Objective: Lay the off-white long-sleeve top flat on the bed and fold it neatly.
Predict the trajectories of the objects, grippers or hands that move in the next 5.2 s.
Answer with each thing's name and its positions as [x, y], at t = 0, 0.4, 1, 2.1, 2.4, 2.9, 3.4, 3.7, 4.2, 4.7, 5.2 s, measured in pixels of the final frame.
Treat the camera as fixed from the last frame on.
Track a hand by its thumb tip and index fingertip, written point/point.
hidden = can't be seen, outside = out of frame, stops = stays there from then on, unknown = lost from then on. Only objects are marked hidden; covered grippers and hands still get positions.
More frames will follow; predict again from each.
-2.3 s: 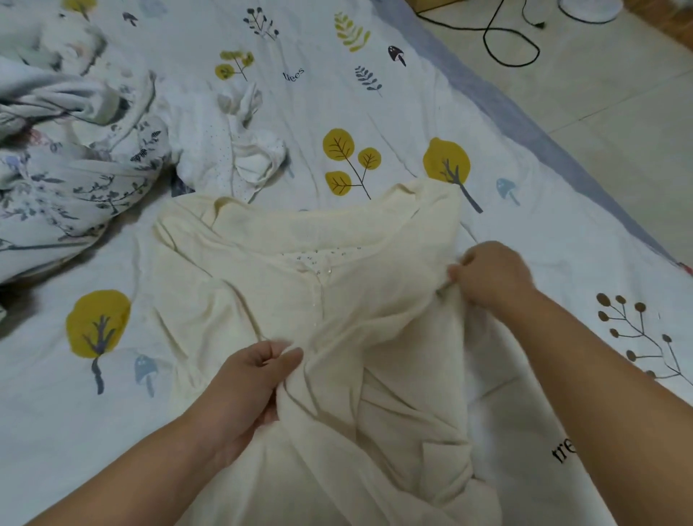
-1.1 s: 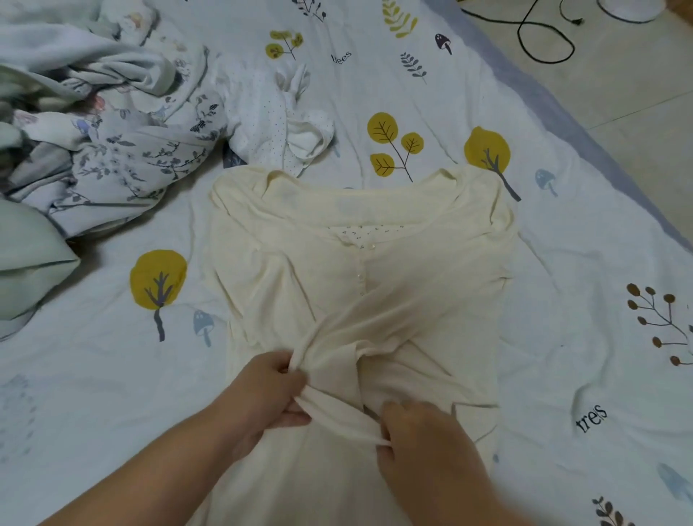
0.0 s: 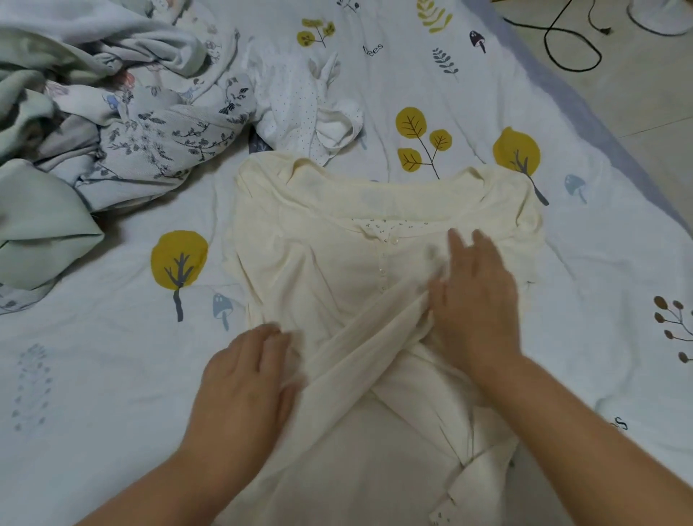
off-white long-sleeve top: [379, 342] [380, 347] [375, 371] [377, 371] [376, 369] [380, 368] [392, 320] [394, 273] [387, 259] stops
left hand: [295, 378]/[285, 341] [347, 395]/[345, 340] [309, 465]/[313, 407] [293, 524]/[309, 444] [280, 507]/[296, 433] [177, 507]/[266, 481] [245, 373]/[258, 354] [262, 197]/[275, 203] [275, 213]/[253, 186] [333, 228]/[313, 188] [345, 298]/[336, 260]
right hand: [437, 277]/[455, 236] [398, 332]/[419, 279] [512, 500]/[522, 470] outside/[485, 509] [473, 497]/[480, 450] outside/[503, 476] [540, 387]/[534, 414] [533, 257]/[518, 264] [504, 229]/[514, 198] [439, 225]/[460, 196] [439, 280]/[450, 265]

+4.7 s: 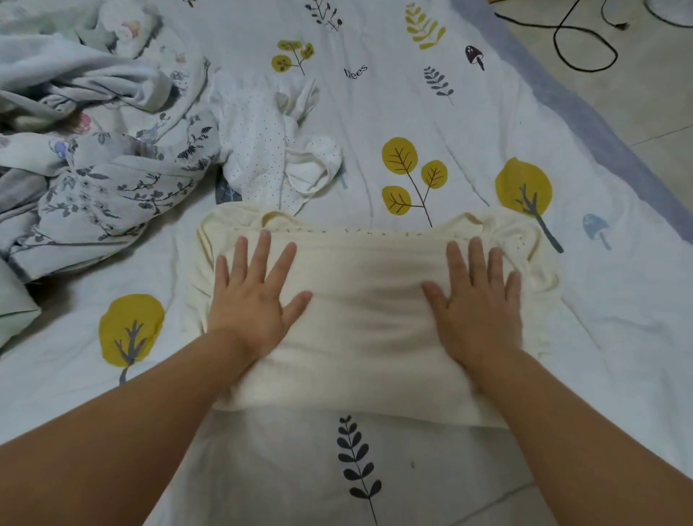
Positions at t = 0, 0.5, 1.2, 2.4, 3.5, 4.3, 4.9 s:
off-white long-sleeve top: [368, 320] [373, 325] [377, 326] [258, 305] [250, 318] hidden hidden
left hand: [307, 289]/[285, 240] [321, 373]/[314, 321] [343, 344]/[338, 301] [191, 224]/[146, 201] [247, 311]/[216, 284] outside unknown
right hand: [432, 279]/[457, 242] [432, 351]/[447, 324] [475, 368]/[501, 383] [261, 362]/[269, 341] [265, 314]/[307, 278] outside unknown

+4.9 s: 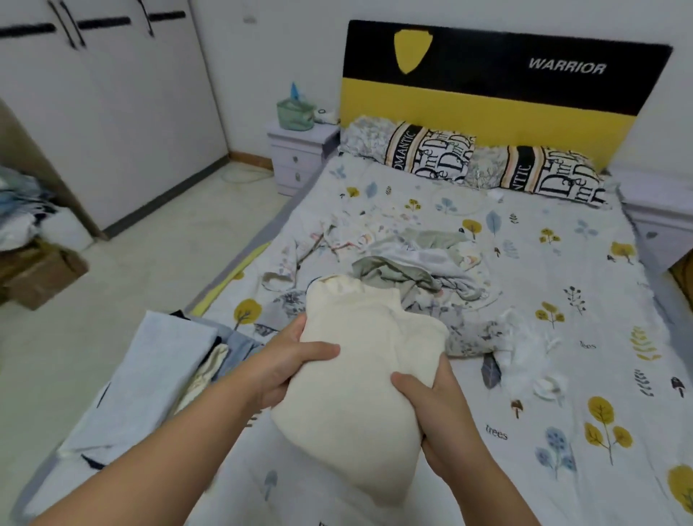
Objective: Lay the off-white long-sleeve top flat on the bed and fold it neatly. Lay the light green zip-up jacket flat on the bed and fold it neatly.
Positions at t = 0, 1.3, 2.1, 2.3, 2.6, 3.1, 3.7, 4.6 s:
off-white long-sleeve top: [363, 380] [136, 375] [141, 376] [144, 356] stops
light green zip-up jacket: [406, 266] [406, 266] [406, 266] [406, 266] [406, 266] [406, 266] [389, 283] [398, 303]
left hand: [345, 355]/[340, 317] [113, 376]/[99, 358] [153, 352]/[160, 336] [146, 350]/[154, 352] [199, 340]/[202, 348] [314, 349]/[320, 348] [380, 309]/[372, 296] [384, 322]/[395, 349]
right hand: [392, 377]/[405, 338] [167, 375]/[199, 356] [147, 371]/[172, 367] [184, 361]/[179, 356] [219, 366]/[210, 364] [351, 380]/[345, 376] [401, 338]/[397, 327] [427, 335]/[416, 313]

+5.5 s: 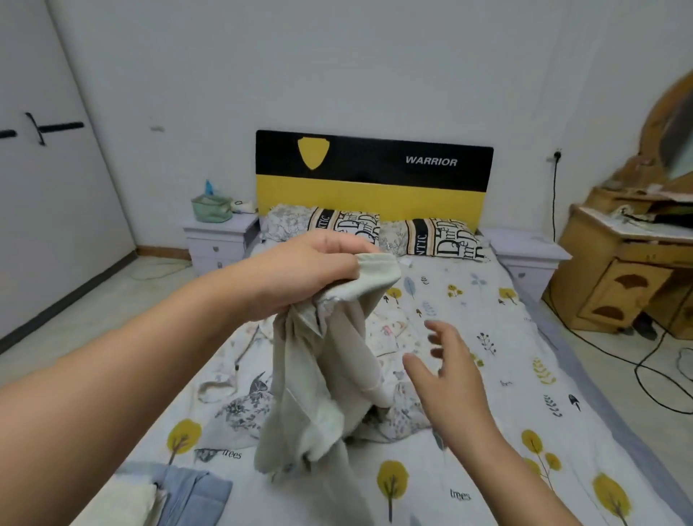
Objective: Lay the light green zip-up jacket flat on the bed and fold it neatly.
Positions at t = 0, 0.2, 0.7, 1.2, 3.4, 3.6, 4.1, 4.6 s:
light green zip-up jacket: [325, 374] [314, 386] [310, 401] [391, 401] outside outside outside outside
left hand: [362, 270]/[396, 276] [378, 264]/[412, 280] [268, 242]/[243, 242] [257, 228]/[261, 218] [504, 425]/[478, 421] [471, 462]/[463, 461] [458, 426]/[447, 415] [458, 488]/[442, 456]
right hand: [404, 348]/[414, 319] [345, 334]/[328, 298] [415, 333]/[441, 341] [527, 305]/[502, 292] outside outside [567, 476]/[578, 476] [509, 516]/[530, 503]

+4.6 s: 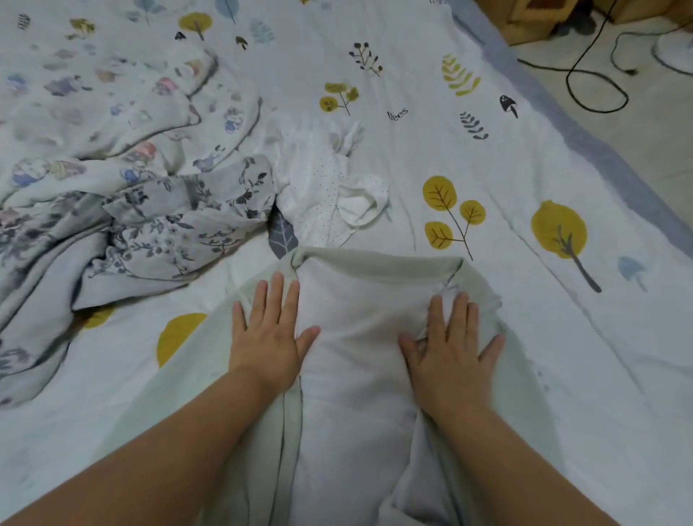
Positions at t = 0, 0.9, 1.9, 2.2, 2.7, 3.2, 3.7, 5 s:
light green zip-up jacket: [352, 418] [347, 441] [329, 502] [340, 477] [358, 465] [322, 488] [293, 473] outside
left hand: [317, 319]/[289, 277] [306, 341]/[288, 314] outside [391, 501]/[385, 498] [437, 490]/[432, 515] [315, 469]/[308, 453] outside outside
right hand: [405, 328]/[440, 293] [447, 355]/[470, 318] outside/[465, 493] outside outside outside outside outside

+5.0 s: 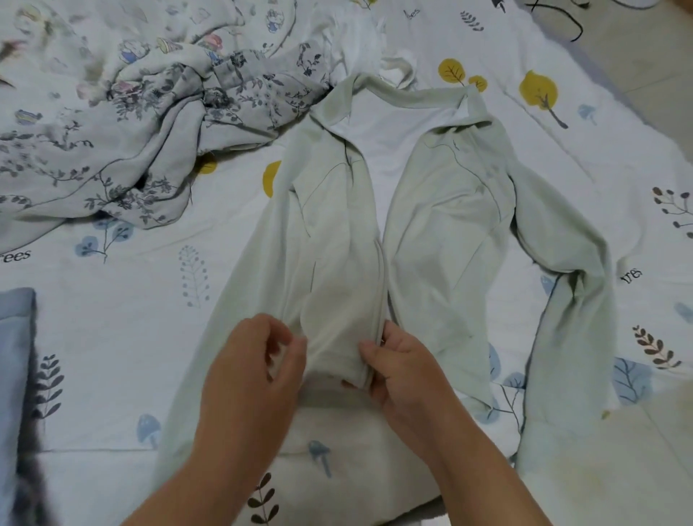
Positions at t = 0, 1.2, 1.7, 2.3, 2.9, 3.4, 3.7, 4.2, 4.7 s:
light green zip-up jacket: [379, 249] [394, 239] [394, 238] [406, 239] [443, 240] [454, 241] [457, 242] [454, 243] [430, 244]
left hand: [305, 328]/[294, 353] [364, 340]/[358, 332] [369, 335]/[366, 314] [377, 335]/[371, 320] [439, 329]/[431, 298] [453, 325]/[445, 299] [461, 324]/[443, 292] [478, 348]/[451, 317] [433, 354]/[421, 319]
right hand: [355, 343]/[338, 326] [397, 340]/[404, 341] [395, 353]/[397, 363] [417, 333]/[403, 337] [472, 364]/[450, 325] [472, 356]/[462, 305] [473, 356]/[467, 310] [485, 360]/[462, 320] [449, 350]/[469, 398]

